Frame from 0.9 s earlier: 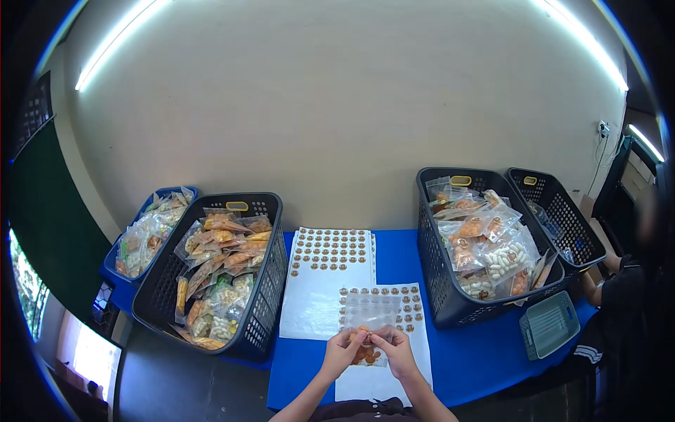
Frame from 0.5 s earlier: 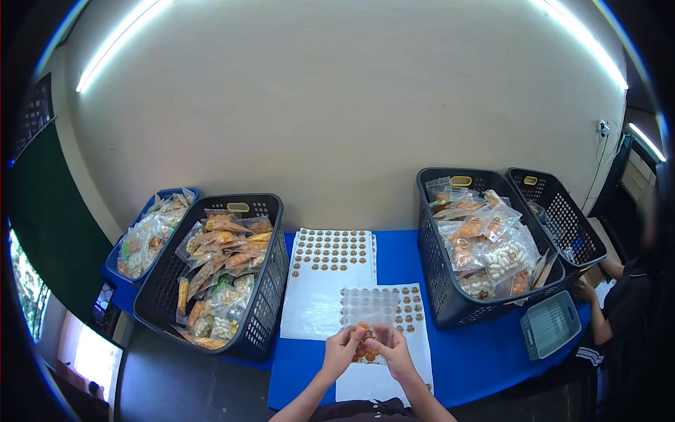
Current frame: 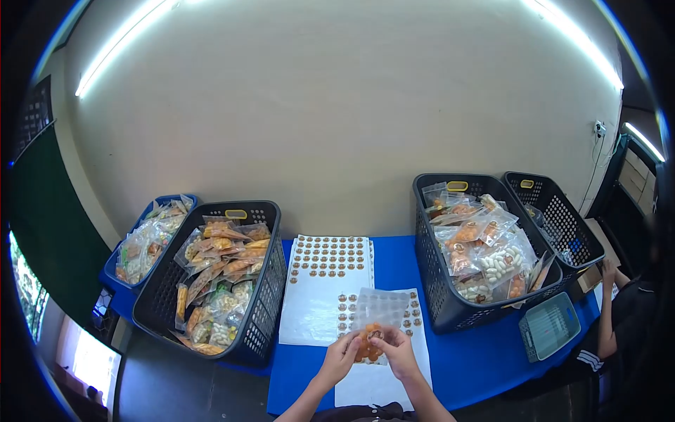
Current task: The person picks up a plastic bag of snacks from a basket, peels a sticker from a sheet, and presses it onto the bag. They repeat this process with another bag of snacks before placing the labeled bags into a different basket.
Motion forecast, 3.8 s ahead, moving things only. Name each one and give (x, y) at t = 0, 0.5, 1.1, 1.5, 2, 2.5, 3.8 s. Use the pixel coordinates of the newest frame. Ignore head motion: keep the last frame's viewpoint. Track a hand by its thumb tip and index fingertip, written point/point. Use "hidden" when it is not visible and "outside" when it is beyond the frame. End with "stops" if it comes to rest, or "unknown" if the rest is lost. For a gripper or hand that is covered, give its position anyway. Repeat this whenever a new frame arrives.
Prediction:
clear plastic bag of orange snacks: (377, 328) (372, 333) (376, 332) (371, 332) (359, 345) (363, 344) (349, 338)
left hand: (360, 340)/(363, 339) (361, 337)/(362, 342) (371, 347)/(368, 347) (365, 335)/(364, 341) (355, 323)/(357, 320) (348, 332)/(346, 331) (348, 316)/(346, 322)
right hand: (373, 341)/(373, 330) (370, 344)/(367, 334) (382, 333)/(372, 331) (370, 342)/(366, 335) (357, 352)/(360, 332) (377, 333)/(376, 329) (359, 337)/(362, 336)

